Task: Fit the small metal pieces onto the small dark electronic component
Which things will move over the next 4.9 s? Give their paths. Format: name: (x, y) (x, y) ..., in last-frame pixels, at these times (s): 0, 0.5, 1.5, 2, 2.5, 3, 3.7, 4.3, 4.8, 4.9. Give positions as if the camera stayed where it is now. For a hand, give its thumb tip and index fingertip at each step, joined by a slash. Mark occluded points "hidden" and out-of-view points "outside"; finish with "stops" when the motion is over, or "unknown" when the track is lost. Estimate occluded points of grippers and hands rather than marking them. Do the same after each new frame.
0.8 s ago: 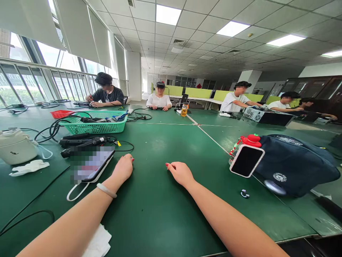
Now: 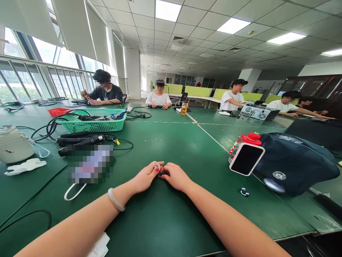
left hand: (160, 167)/(160, 173) (158, 168)/(159, 172) (158, 170)/(162, 166) (162, 173)/(165, 168) (160, 172)/(163, 164) (159, 174)/(163, 164) stops
right hand: (161, 178)/(161, 176) (166, 176)/(161, 178) (165, 170)/(160, 167) (164, 172)/(157, 170) (163, 171)/(161, 170) (163, 170)/(161, 170) (166, 170)/(163, 171) (169, 172)/(167, 174) (163, 175)/(161, 177) (164, 173)/(161, 174)

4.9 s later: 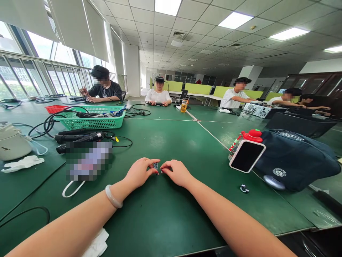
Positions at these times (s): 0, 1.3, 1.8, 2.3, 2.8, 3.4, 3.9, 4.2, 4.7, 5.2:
tiny silver metal piece: (163, 171) (163, 171) (163, 171) (163, 171) (163, 171) hidden hidden hidden (159, 177) (161, 178)
left hand: (156, 170)/(160, 161) (159, 171)/(164, 161) (158, 172)/(164, 160) (152, 172)/(162, 173) (156, 168)/(160, 167) (154, 166)/(160, 163) (156, 169)/(159, 164) (154, 169)/(158, 164) stops
right hand: (163, 170)/(160, 171) (161, 168)/(160, 168) (161, 170)/(159, 171) (174, 183)/(175, 177) (172, 179)/(173, 180) (162, 178)/(161, 180) (162, 177)/(160, 180) (162, 176)/(159, 179) (162, 176)/(160, 177) (163, 176)/(162, 180)

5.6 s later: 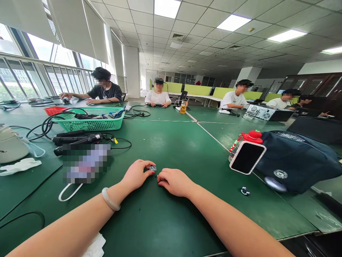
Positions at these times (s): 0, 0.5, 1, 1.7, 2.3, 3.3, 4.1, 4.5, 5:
right hand: (160, 183)/(160, 184) (167, 176)/(163, 178) (165, 173)/(162, 174) (160, 172)/(159, 173) (162, 173)/(159, 175) (161, 171)/(159, 173) (155, 179)/(154, 179) (162, 175)/(157, 175) unknown

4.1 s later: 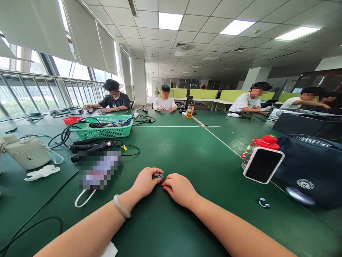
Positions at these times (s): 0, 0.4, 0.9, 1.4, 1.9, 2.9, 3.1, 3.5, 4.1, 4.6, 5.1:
right hand: (165, 187)/(164, 187) (172, 183)/(167, 182) unknown

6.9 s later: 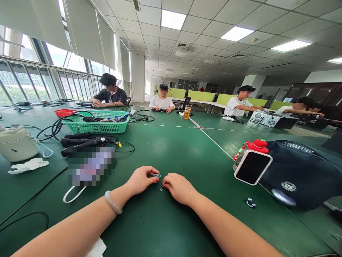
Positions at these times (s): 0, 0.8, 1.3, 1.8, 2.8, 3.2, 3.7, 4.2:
tiny silver metal piece: (161, 190) hidden hidden hidden (162, 183) (165, 181) (165, 183) hidden
right hand: (166, 185)/(164, 188) (162, 185)/(162, 188) (163, 186)/(163, 190) (164, 186)/(163, 188) (166, 181)/(165, 184) (169, 180)/(167, 184) (170, 180)/(169, 184) (167, 176)/(165, 179)

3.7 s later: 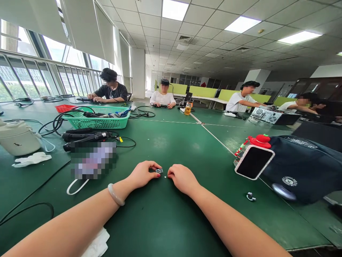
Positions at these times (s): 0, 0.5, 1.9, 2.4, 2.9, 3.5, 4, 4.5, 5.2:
left hand: (160, 175)/(161, 170) (162, 178)/(162, 172) (139, 160)/(144, 157) (131, 159)/(134, 158) (138, 155)/(141, 154) (159, 162)/(163, 160) (158, 163)/(161, 163) (157, 164)/(160, 163) (161, 171)/(163, 165)
right hand: (170, 174)/(170, 178) (167, 170)/(166, 173) (166, 168)/(168, 170) (171, 167)/(170, 171) (166, 172)/(166, 173) (158, 178)/(159, 167) (162, 175)/(160, 177) (165, 174)/(164, 176) (170, 167)/(165, 167)

